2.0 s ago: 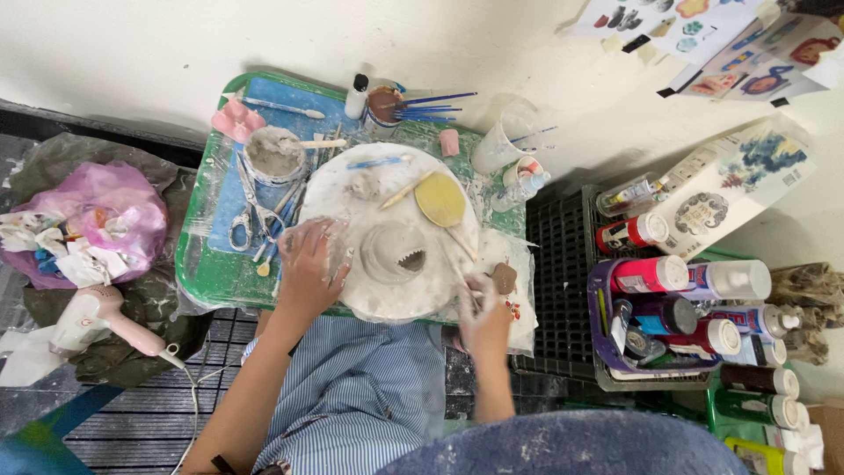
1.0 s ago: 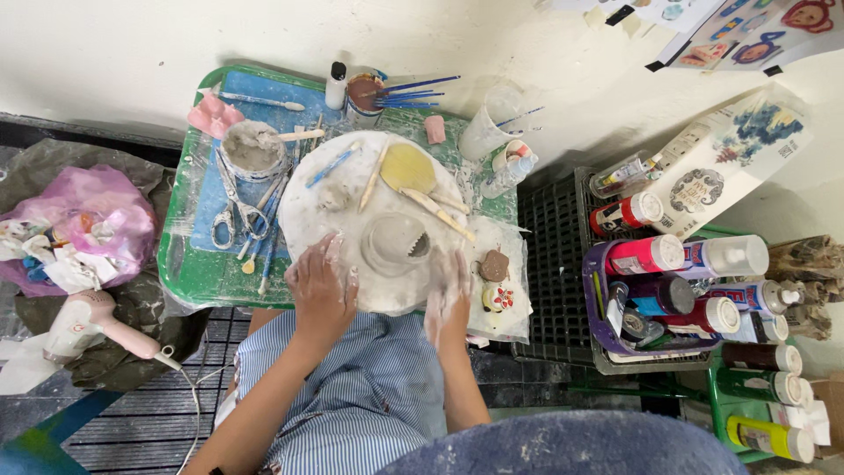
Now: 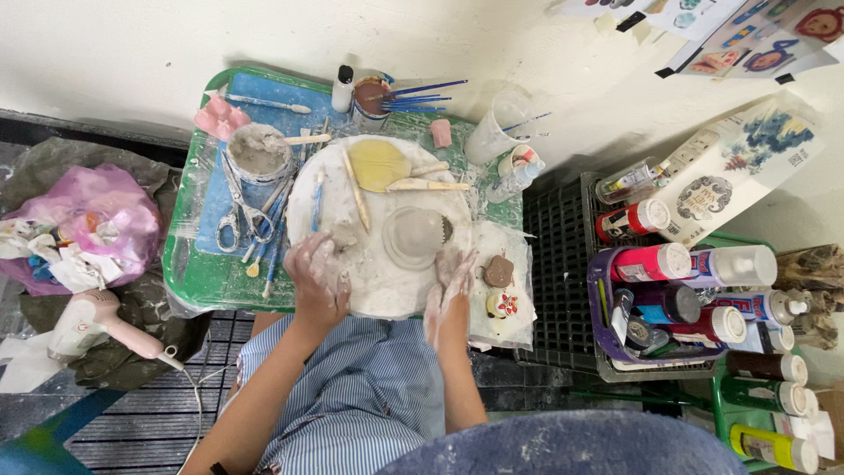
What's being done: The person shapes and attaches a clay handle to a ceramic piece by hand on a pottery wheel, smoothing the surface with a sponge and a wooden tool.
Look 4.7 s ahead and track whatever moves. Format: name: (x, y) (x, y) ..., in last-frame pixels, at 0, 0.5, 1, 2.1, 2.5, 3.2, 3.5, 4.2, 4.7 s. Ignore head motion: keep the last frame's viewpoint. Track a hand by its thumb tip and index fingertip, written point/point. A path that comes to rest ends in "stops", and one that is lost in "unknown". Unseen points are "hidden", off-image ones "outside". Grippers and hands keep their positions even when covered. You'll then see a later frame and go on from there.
gray clay pot with toothed opening: (417, 235) (420, 229) (420, 229) (409, 246) (393, 249) (383, 245) (382, 245) (373, 238) (370, 237)
left hand: (345, 275)/(328, 246) (354, 276)/(341, 249) (354, 277)/(343, 249) (395, 295)/(371, 239) (372, 292)/(349, 244) (372, 308)/(346, 257) (366, 294)/(341, 249) (335, 272)/(318, 232) (351, 280)/(329, 234)
right hand: (436, 288)/(476, 253) (417, 289)/(421, 268) (423, 292)/(418, 267) (431, 276)/(455, 232) (428, 292)/(449, 257) (414, 298)/(435, 253) (411, 285)/(438, 244) (426, 278)/(442, 237) (406, 276)/(422, 226)

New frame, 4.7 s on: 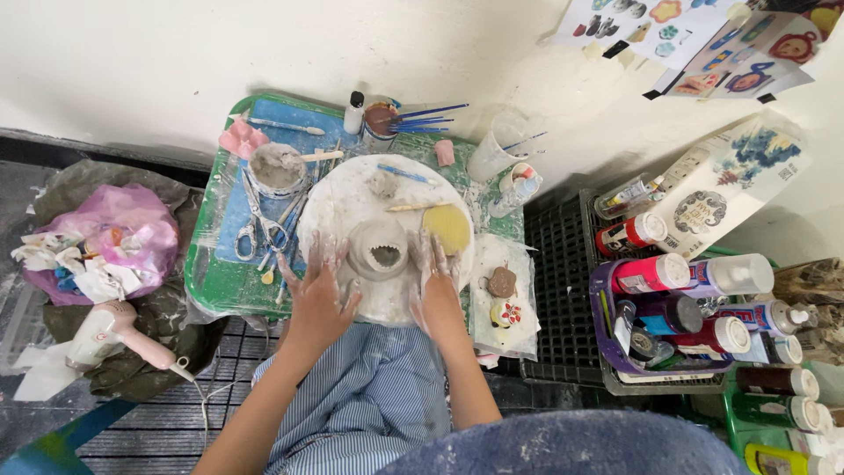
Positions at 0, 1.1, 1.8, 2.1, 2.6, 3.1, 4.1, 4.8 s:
flat wooden modeling tool: (426, 251) (457, 268) (459, 273) (453, 295) (480, 277) (444, 297) (445, 300) (427, 298)
gray clay pot with toothed opening: (378, 248) (401, 259) (401, 259) (401, 259) (401, 259) (401, 259) (404, 261) (419, 257)
left hand: (360, 291)/(340, 245) (353, 277)/(350, 236) (368, 286)/(358, 246) (366, 284)/(355, 248) (342, 266)/(332, 234) (333, 259)/(320, 222) (349, 282)/(338, 244) (353, 279)/(347, 253)
right hand: (413, 288)/(429, 239) (460, 290)/(466, 282) (451, 286)/(458, 264) (441, 314)/(450, 308) (481, 292)/(483, 278) (431, 314)/(432, 305) (471, 329)/(464, 306) (451, 328)/(443, 305)

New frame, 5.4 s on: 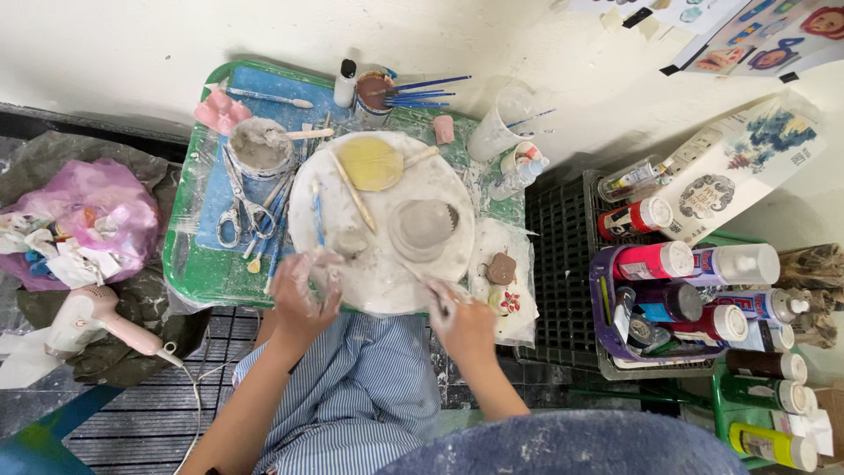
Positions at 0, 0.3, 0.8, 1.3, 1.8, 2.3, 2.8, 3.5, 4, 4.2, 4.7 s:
flat wooden modeling tool: (419, 274) (416, 260) (434, 255) (391, 239) (386, 252) (386, 252) (386, 252) (386, 252) (386, 252) (337, 231) (307, 231)
gray clay pot with toothed opening: (422, 228) (423, 223) (424, 219) (421, 212) (421, 212) (421, 212) (421, 212) (414, 241) (398, 247) stops
left hand: (334, 274)/(328, 256) (340, 257)/(317, 224) (356, 270)/(342, 244) (357, 276)/(340, 246) (352, 275)/(341, 236) (350, 271)/(339, 234) (346, 272)/(336, 236) (365, 289)/(340, 275) (328, 257)/(311, 245) (315, 255)/(305, 242) (300, 249)/(293, 239)
right hand: (430, 299)/(427, 284) (436, 292)/(449, 273) (464, 282)/(460, 271) (420, 282)/(422, 258) (425, 269)/(419, 252) (444, 273)/(447, 248) (432, 279)/(427, 246) (439, 279)/(441, 259) (386, 319)/(399, 288) (428, 288)/(445, 266) (463, 273)/(469, 254)

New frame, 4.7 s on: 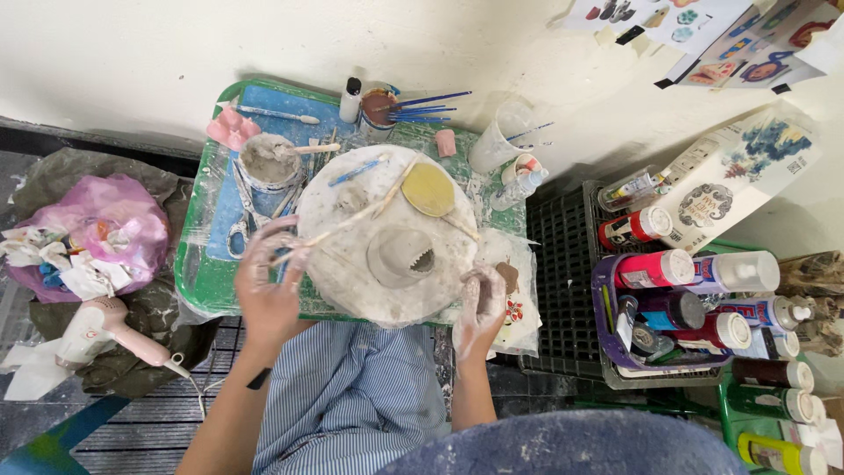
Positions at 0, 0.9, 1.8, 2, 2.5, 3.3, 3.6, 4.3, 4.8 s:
round white pottery turntable: (388, 235) (392, 240) (397, 252) (391, 249) (392, 234) stops
flat wooden modeling tool: (330, 234) (441, 258) (436, 200) stops
gray clay pot with toothed opening: (401, 256) (401, 256) (416, 264) (419, 262) (423, 242) (430, 232) (430, 240) stops
left hand: (310, 257)/(303, 247) (399, 307)/(371, 276) (386, 307)/(362, 270) (394, 310)/(371, 266) (390, 317)/(384, 284) (379, 294)/(349, 254) (363, 289)/(334, 248) (383, 316)/(361, 269) (384, 316)/(360, 271)
right hand: (468, 281)/(474, 263) (444, 261)/(452, 247) (440, 282)/(449, 266) (443, 280)/(450, 261) (455, 290)/(452, 269) (438, 300)/(426, 271) (466, 279)/(461, 253) (427, 296)/(438, 266) (410, 266)/(469, 233)

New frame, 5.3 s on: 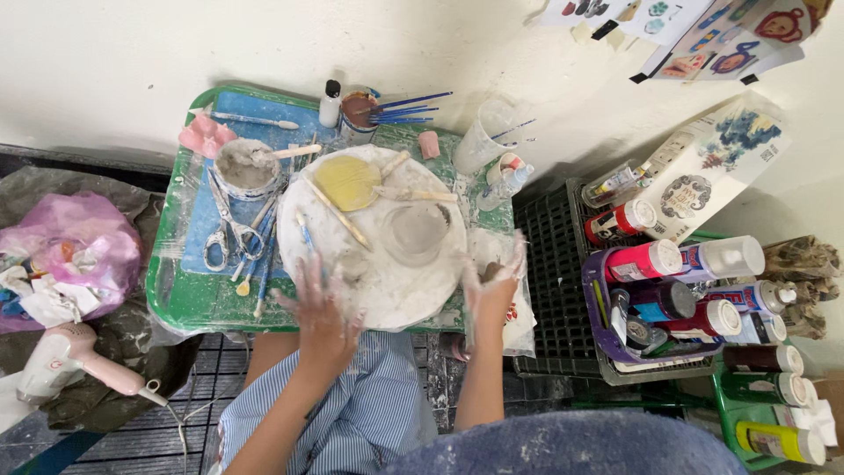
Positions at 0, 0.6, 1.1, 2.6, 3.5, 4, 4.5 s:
gray clay pot with toothed opening: (415, 234) (404, 249) (361, 245) (378, 254) (391, 252) (399, 249) (413, 242)
left hand: (362, 306)/(335, 262) (364, 315)/(347, 279) (348, 315)/(325, 275) (329, 310)/(308, 282) (326, 321)/(309, 303) (338, 332)/(325, 307) (306, 316)/(287, 291)
right hand: (470, 253)/(511, 241) (431, 298)/(432, 279) (418, 255)/(411, 225) (395, 316)/(402, 280) (428, 289)/(437, 273) (431, 300)/(433, 270) (433, 300)/(432, 271)

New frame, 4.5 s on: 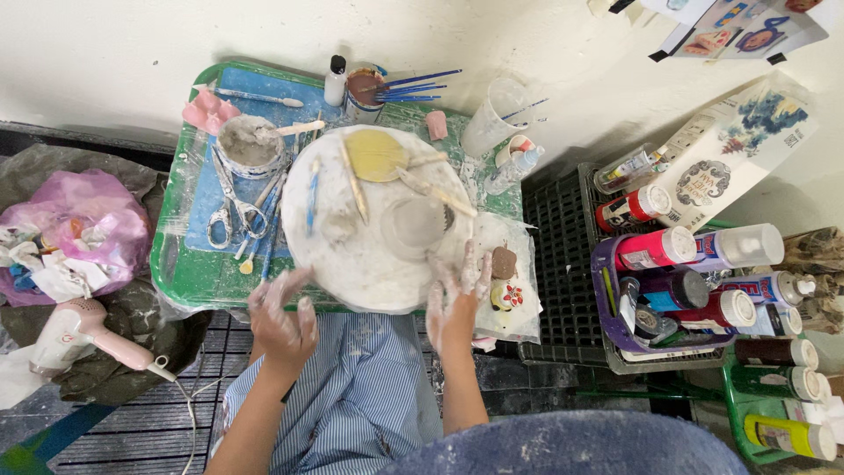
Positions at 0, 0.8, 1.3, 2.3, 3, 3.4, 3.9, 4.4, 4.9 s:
gray clay pot with toothed opening: (417, 224) (413, 186) (409, 180) (412, 183) (412, 185) (412, 186) (412, 186) (412, 186) (416, 207)
left hand: (307, 297)/(287, 271) (346, 304)/(325, 273) (337, 304)/(321, 270) (327, 300)/(316, 271) (331, 300)/(317, 274) (326, 293)/(311, 268) (320, 288)/(306, 263) (316, 284)/(302, 256) (321, 307)/(305, 274)
right hand: (437, 284)/(435, 255) (436, 253)/(427, 227) (411, 253)/(419, 220) (420, 222)/(473, 175) (387, 214)/(447, 186) (437, 217)/(497, 179) (395, 248)/(388, 215) (442, 247)/(439, 232) (440, 258)/(459, 224)

